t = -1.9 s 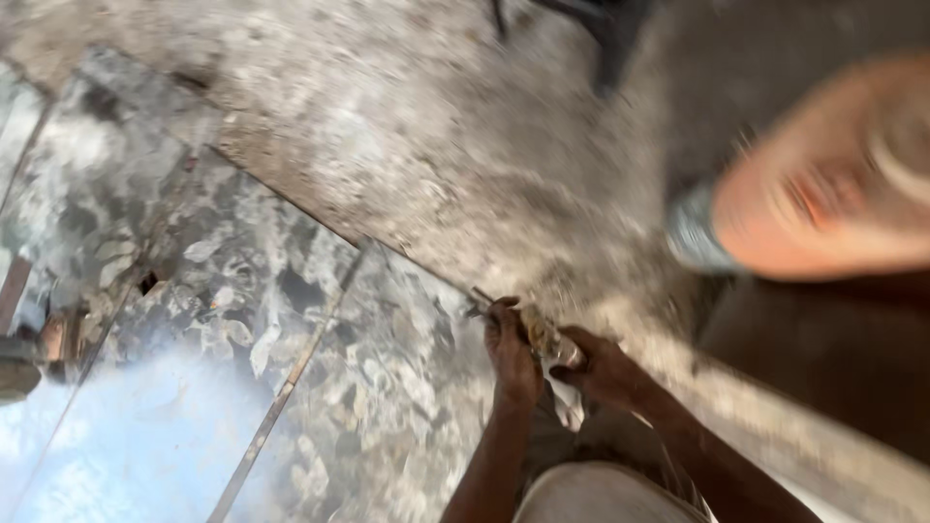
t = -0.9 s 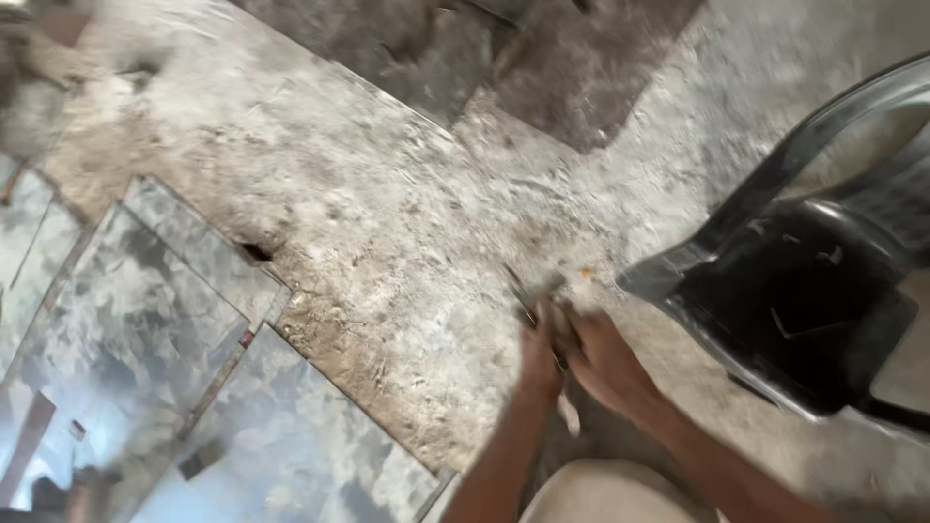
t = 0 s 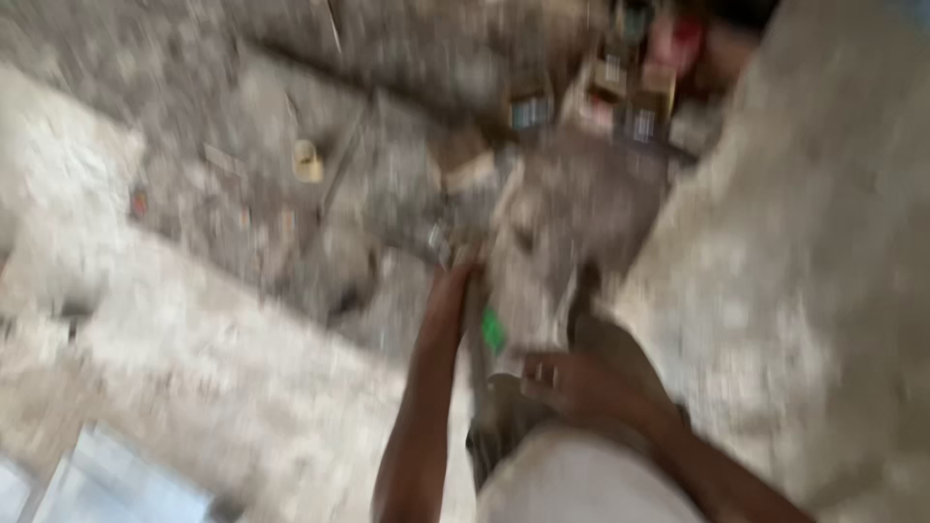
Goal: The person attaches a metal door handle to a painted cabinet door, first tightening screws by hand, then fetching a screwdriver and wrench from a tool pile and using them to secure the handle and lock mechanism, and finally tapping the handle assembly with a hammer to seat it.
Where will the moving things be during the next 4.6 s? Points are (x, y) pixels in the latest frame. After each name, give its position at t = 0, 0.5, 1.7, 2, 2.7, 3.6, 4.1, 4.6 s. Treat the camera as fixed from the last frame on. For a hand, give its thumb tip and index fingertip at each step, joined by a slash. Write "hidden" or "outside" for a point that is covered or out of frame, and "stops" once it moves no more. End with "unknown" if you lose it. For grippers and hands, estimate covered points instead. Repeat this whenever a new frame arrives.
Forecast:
wooden-handled hammer: (477, 334) (442, 307) (439, 166) (452, 161) (425, 206) (388, 171) (400, 221) (480, 198)
bunch of green and yellow screwdrivers: (485, 312) (435, 265) (425, 171) (437, 163) (411, 204) (375, 174) (379, 236) (456, 208)
long iron tongs: hidden hidden hidden hidden hidden (506, 167) (608, 152) (679, 120)
left hand: (478, 257)/(482, 263) (440, 233)/(443, 241) (450, 164)/(447, 167) (461, 156)/(456, 162) (437, 204)/(438, 211) (399, 173)/(399, 173) (409, 236)/(407, 237) (481, 210)/(481, 202)
right hand: (528, 387)/(514, 354) (596, 220)/(588, 201) (515, 181)/(517, 193) (543, 210)/(548, 218) (566, 181)/(551, 188) (516, 174)/(529, 174) (606, 127)/(619, 121) (705, 106)/(727, 120)

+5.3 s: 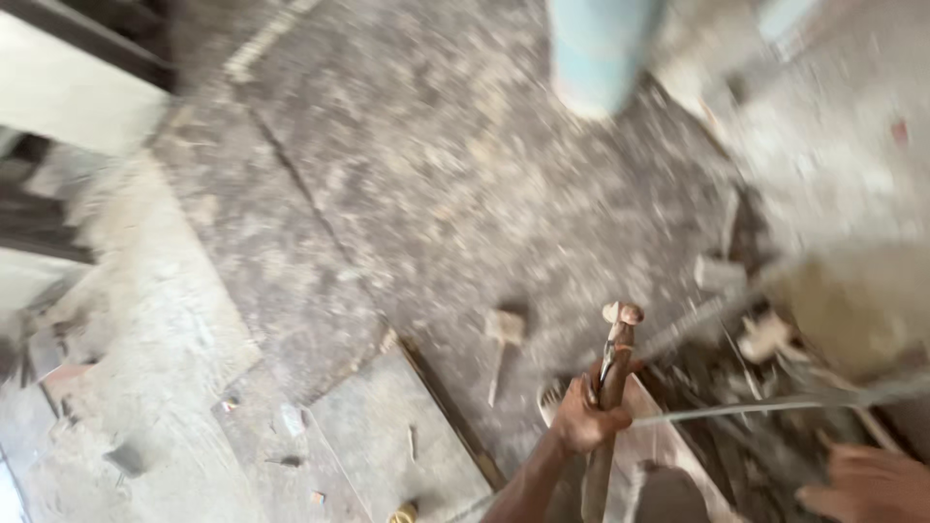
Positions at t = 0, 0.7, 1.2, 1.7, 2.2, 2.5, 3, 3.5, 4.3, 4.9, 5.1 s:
wooden-handled hammer: (609, 400) (378, 19) outside outside outside outside outside outside outside outside outside
bunch of green and yellow screwdrivers: (597, 385) (477, 146) (421, 21) outside outside outside outside outside outside outside outside
long iron tongs: (756, 408) (514, 54) outside outside outside outside outside outside outside outside outside
left hand: (622, 422)/(625, 355) (497, 119)/(501, 120) outside/(445, 5) outside outside outside outside outside outside outside outside
right hand: (781, 504)/(760, 477) (589, 65)/(536, 93) outside outside outside outside outside outside outside outside outside

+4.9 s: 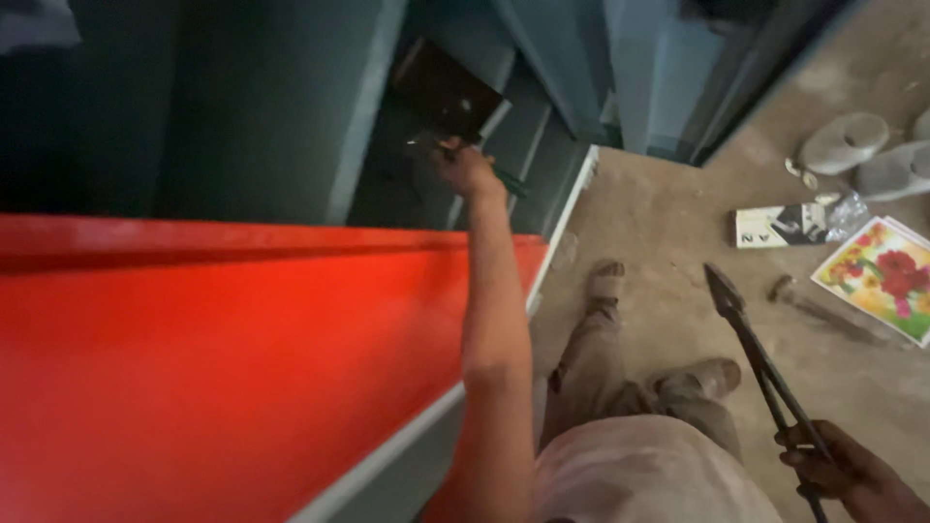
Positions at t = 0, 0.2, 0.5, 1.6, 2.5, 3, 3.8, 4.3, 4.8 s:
bunch of green and yellow screwdrivers: (480, 164) (482, 174) (478, 173) (441, 158) stops
long iron tongs: (759, 366) (752, 341) (763, 319) (676, 172) (682, 209) (698, 164) (688, 166) (659, 180) (681, 133)
left hand: (463, 145)/(445, 134) (457, 144)/(438, 141) (494, 155)/(458, 146) (715, 118)/(740, 67) (697, 184)/(711, 146) (724, 144)/(735, 109) (701, 184)/(729, 161) (679, 181)/(683, 173) (665, 162)/(686, 126)
right hand: (790, 447)/(788, 435) (792, 427)/(788, 417) (806, 415)/(793, 391) (693, 180)/(727, 188) (666, 348)/(656, 326) (669, 301)/(661, 276) (644, 311)/(646, 252) (578, 344)/(668, 355) (597, 325)/(663, 359)

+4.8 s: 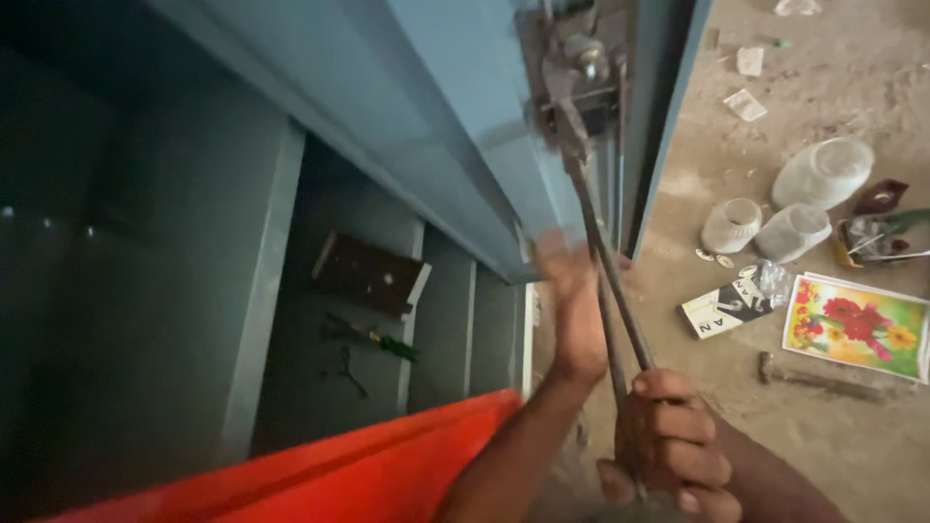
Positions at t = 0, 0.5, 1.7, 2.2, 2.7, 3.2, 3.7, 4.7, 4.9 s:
long iron tongs: (600, 254) (612, 213) (649, 162) (522, 87) (509, 77) (516, 79) (542, 98) (512, 150) (508, 150)
left hand: (599, 281)/(601, 247) (725, 308)/(694, 310) (660, 134)/(657, 98) (479, 46)/(490, 3) (472, 52)/(477, 7) (499, 53)/outside (558, 94)/(569, 35) (540, 163)/(552, 140) (545, 169)/(555, 140)
right hand: (611, 475)/(701, 494) (628, 450)/(702, 434) (687, 199)/(731, 71) outside unknown

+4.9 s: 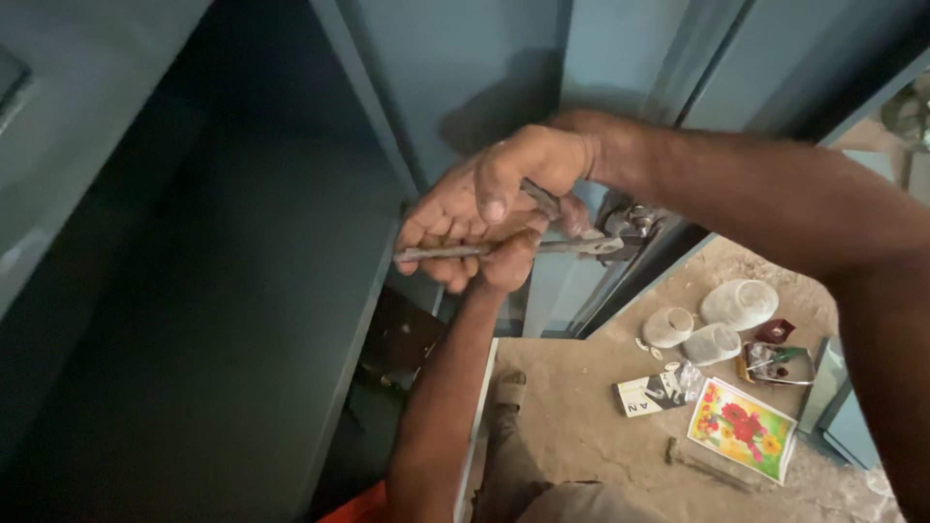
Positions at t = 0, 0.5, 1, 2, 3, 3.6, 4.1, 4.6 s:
long iron tongs: (530, 240) (541, 236) (573, 218) (649, 430) hidden outside hidden hidden
small metal keys: (348, 416) (348, 416) (348, 416) (348, 416) (348, 416) (384, 400) (706, 231) (616, 301)
floral-painted cabinet door with blue back: (596, 109) (596, 109) (596, 109) (596, 109) (596, 109) (596, 109) (596, 109) (585, 229)
left hand: (531, 239)/(546, 217) (551, 237)/(570, 209) (592, 235)/(621, 197) (661, 444)/(667, 376) (362, 380)/(341, 384) (367, 400)/(368, 403) (577, 343)/(526, 305) (557, 339)/(479, 315)
right hand: (496, 224)/(414, 273) (552, 230)/(437, 255) (705, 193)/(489, 230) (626, 420)/(691, 371) (651, 511)/(656, 470) (546, 438)/(543, 409) (669, 243)/(661, 251) (543, 293)/(531, 272)

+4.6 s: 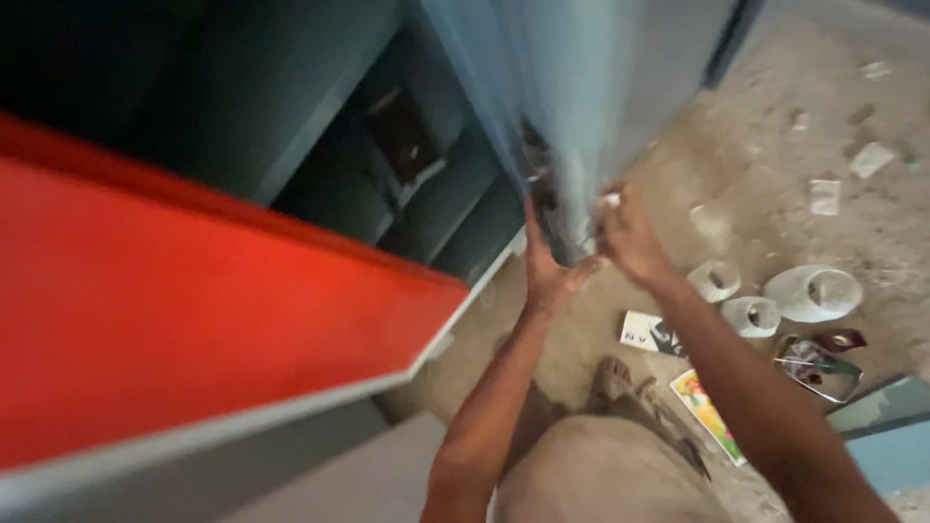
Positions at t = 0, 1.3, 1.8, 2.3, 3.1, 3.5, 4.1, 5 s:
small metal keys: (610, 200) (414, 198) (413, 207) (412, 215) (417, 201) (419, 201) (431, 207) hidden
floral-painted cabinet door with blue back: (581, 102) (410, 154) (396, 162) (391, 169) (410, 159) (416, 160) (418, 155) (587, 84)
left hand: (594, 249)/(533, 199) (404, 196)/(360, 225) (398, 210)/(367, 221) (396, 218)/(370, 226) (403, 225)/(364, 227) (401, 220)/(370, 221) (409, 224)/(384, 224) (621, 176)/(605, 162)
right hand: (608, 204)/(607, 179) (422, 199)/(417, 189) (426, 213)/(420, 204) (422, 216)/(419, 211) (425, 206)/(420, 206) (417, 195)/(418, 208) (424, 192)/(438, 205) (612, 109)/(614, 122)

